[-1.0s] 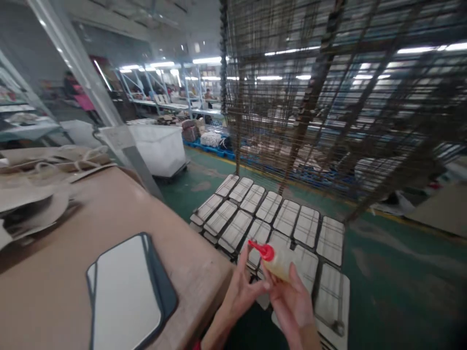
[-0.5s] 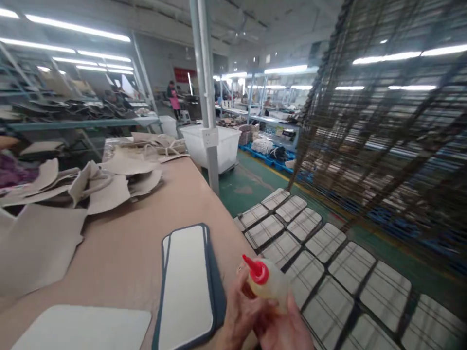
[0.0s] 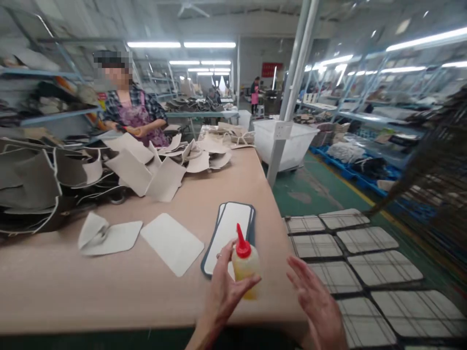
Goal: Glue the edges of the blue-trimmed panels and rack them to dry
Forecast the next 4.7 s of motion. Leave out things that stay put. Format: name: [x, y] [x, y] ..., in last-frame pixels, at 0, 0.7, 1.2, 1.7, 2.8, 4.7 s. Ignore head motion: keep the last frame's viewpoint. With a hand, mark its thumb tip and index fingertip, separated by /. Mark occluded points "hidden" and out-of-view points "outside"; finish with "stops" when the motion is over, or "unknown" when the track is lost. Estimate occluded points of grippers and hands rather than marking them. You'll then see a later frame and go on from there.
translucent squeeze glue bottle: [246, 271] outside hidden hidden outside [99, 338]
red nozzle cap: [242, 245] [219, 338] hidden hidden [34, 348] [237, 227]
left hand: [256, 272]/[240, 241] outside/[209, 326] unknown
right hand: [299, 289]/[298, 264] outside/[207, 329] unknown

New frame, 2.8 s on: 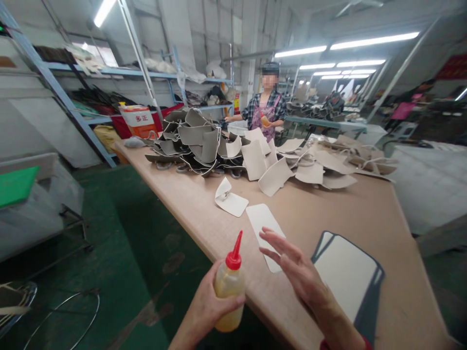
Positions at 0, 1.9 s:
translucent squeeze glue bottle: [229, 295] [236, 272]
red nozzle cap: [234, 256] [351, 273]
left hand: [251, 299]/[243, 269] [244, 264]/[230, 253]
right hand: [275, 260]/[262, 240] [353, 272]/[360, 267]

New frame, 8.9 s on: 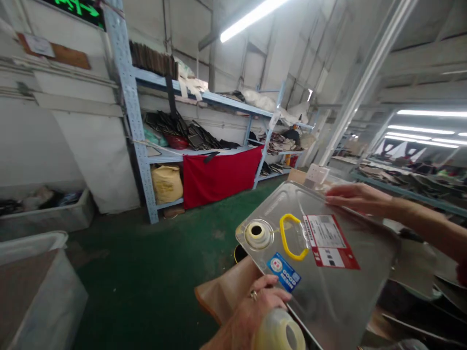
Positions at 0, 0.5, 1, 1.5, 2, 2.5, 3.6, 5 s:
translucent squeeze glue bottle: hidden [267, 346] [171, 342] [174, 347] outside outside outside outside
large metal glue can with yellow handle: [325, 258] [300, 257] [263, 278] [223, 300] [202, 320] [193, 336] [180, 343] outside

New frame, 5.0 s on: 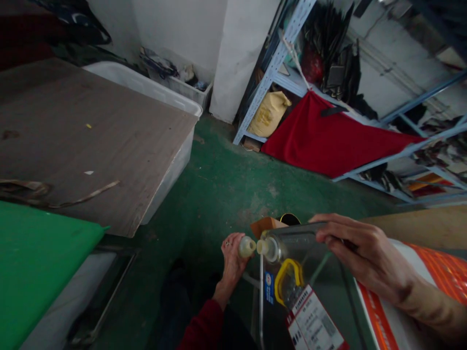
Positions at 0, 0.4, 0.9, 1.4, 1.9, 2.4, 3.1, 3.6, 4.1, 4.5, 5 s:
large metal glue can with yellow handle: [347, 292] [343, 286] stops
right hand: [329, 238]/[319, 245] [325, 238]/[316, 243] [321, 236]/[312, 242] stops

